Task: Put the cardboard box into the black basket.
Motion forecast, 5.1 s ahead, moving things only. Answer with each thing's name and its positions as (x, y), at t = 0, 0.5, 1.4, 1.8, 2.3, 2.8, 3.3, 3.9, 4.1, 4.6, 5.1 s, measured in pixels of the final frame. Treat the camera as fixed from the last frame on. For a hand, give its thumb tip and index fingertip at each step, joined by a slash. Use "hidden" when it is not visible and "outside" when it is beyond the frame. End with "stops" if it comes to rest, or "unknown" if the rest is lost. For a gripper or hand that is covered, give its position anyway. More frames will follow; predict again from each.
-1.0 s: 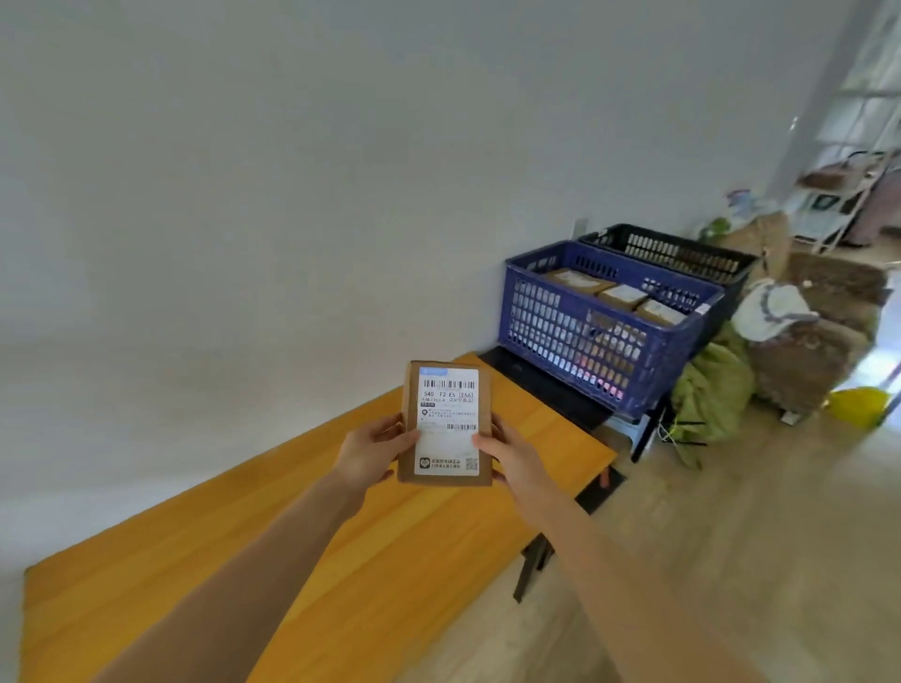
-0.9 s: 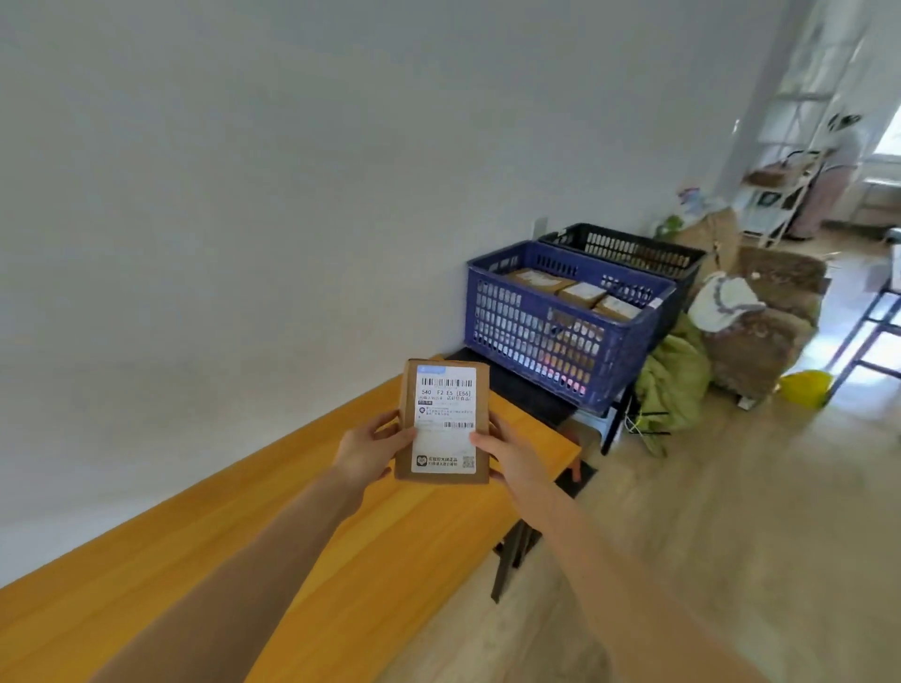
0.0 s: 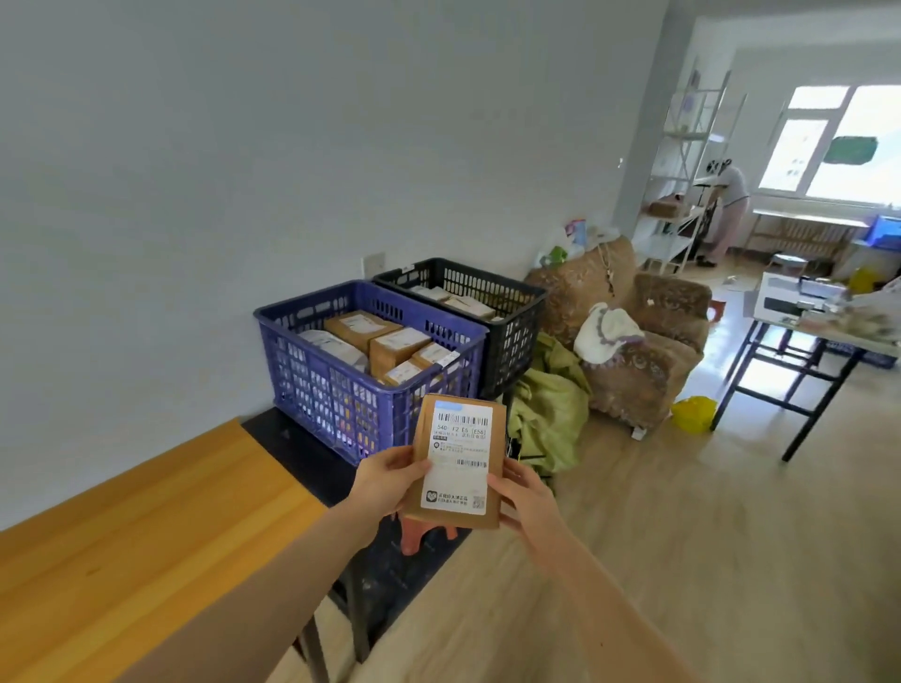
small cardboard box with white shipping label: (456, 460) (530, 357) (542, 259) (501, 262) (456, 264) (425, 269) (412, 275) (411, 282) (410, 283) stops
left hand: (429, 462)/(419, 452) (509, 360)/(499, 358) (528, 262)/(518, 261) (490, 264)/(481, 265) (445, 267)/(435, 271) (418, 270)/(404, 273) (405, 275)/(395, 281) (402, 280)/(393, 285) (402, 281)/(395, 287) (402, 285)/(395, 293) (410, 289)/(390, 286)
right hand: (487, 480)/(493, 461) (551, 367)/(554, 357) (552, 264)/(549, 260) (511, 266)/(505, 265) (465, 266)/(462, 265) (437, 273)/(429, 270) (425, 275)/(414, 280) (422, 287)/(410, 287) (419, 287)/(409, 288) (419, 288)/(408, 276) (412, 284)/(402, 279)

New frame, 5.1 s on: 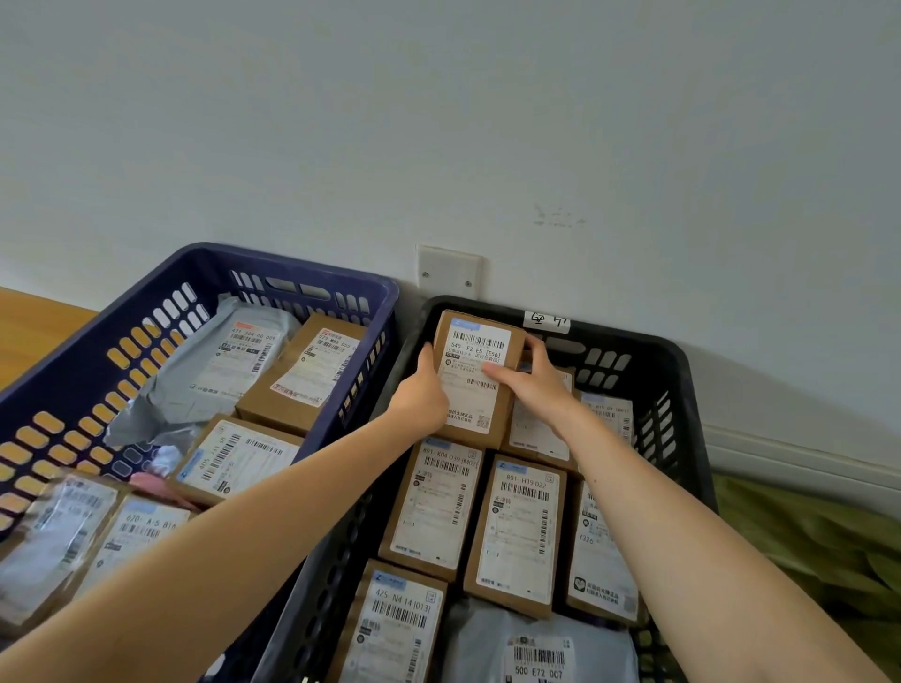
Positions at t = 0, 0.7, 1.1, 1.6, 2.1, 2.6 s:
left hand: (445, 376)/(424, 337) (470, 387)/(459, 347) (475, 388)/(464, 348) (474, 398)/(462, 360) (477, 403)/(470, 366) (486, 408)/(484, 377)
right hand: (483, 366)/(515, 334) (477, 364)/(503, 328) (484, 376)/(496, 339) (483, 388)/(494, 350) (483, 403)/(492, 366) (499, 425)/(515, 390)

